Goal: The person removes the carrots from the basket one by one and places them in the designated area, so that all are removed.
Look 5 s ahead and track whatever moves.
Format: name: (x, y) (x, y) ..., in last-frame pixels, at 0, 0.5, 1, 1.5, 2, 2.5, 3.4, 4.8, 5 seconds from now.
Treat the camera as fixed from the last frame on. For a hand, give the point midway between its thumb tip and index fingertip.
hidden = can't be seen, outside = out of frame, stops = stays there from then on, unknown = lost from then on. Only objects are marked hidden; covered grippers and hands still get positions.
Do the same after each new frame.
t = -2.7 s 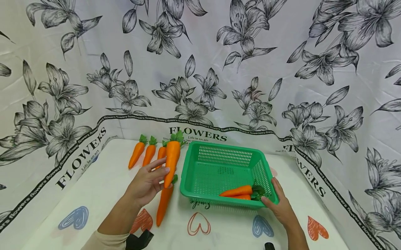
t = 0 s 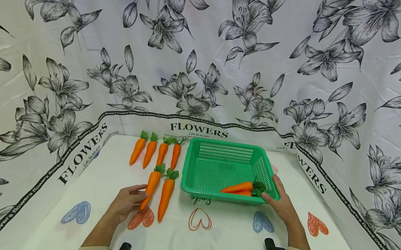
left hand: (143, 190) (143, 194) (141, 198) (141, 199) (139, 198) (140, 199) (139, 186) (159, 153) (164, 149)

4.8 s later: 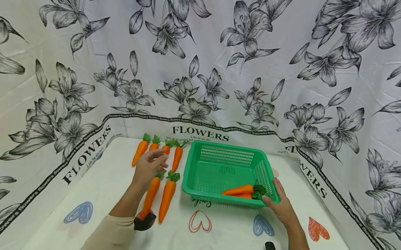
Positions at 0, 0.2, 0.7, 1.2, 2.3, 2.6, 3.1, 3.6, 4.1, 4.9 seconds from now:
left hand: (161, 154) (167, 151) (176, 147) (187, 145) (208, 146) (219, 149) (231, 152) (237, 150) (243, 159) (245, 179)

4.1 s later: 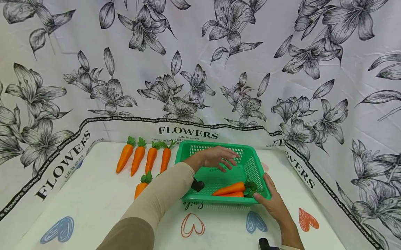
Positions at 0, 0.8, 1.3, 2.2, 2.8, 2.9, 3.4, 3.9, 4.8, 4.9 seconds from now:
orange toy carrot with green leaves: (233, 188) (233, 188) (233, 188) (233, 188) (237, 178) (238, 176) (240, 171) (241, 169) (234, 171) (233, 171)
left hand: (233, 158) (236, 178) (239, 182) (234, 188) (238, 176) (239, 174) (241, 165) (242, 164) (233, 163) (232, 163)

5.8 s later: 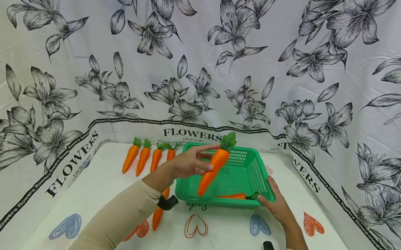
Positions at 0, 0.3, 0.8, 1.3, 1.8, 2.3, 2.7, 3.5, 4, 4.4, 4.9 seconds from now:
orange toy carrot with green leaves: (215, 167) (210, 167) (201, 168) (192, 170) (184, 172) (174, 170) (168, 172) (145, 175) (130, 176) (127, 179) (127, 185)
left hand: (212, 156) (206, 157) (196, 158) (186, 160) (177, 161) (168, 162) (160, 162) (136, 164) (121, 166) (118, 170) (119, 177)

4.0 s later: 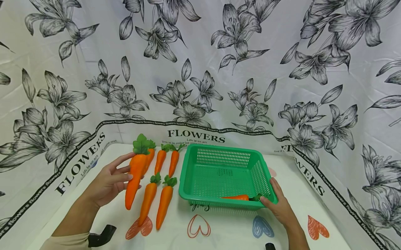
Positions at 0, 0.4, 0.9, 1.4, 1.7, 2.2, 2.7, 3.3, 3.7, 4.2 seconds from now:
orange toy carrot with green leaves: (135, 174) (133, 178) (131, 183) (131, 187) (132, 190) (131, 193) (131, 196) (133, 197) (133, 197) (128, 197)
left hand: (127, 165) (124, 168) (124, 175) (125, 181) (127, 185) (128, 189) (128, 190) (131, 191) (132, 193) (126, 192)

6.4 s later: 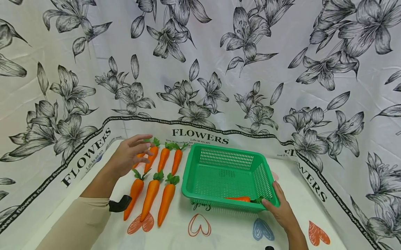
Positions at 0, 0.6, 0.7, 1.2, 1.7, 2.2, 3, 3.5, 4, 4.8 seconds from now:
left hand: (145, 141) (172, 130) (175, 127) (192, 128) (208, 135) (225, 146) (245, 168) (247, 179) (249, 192) (242, 202)

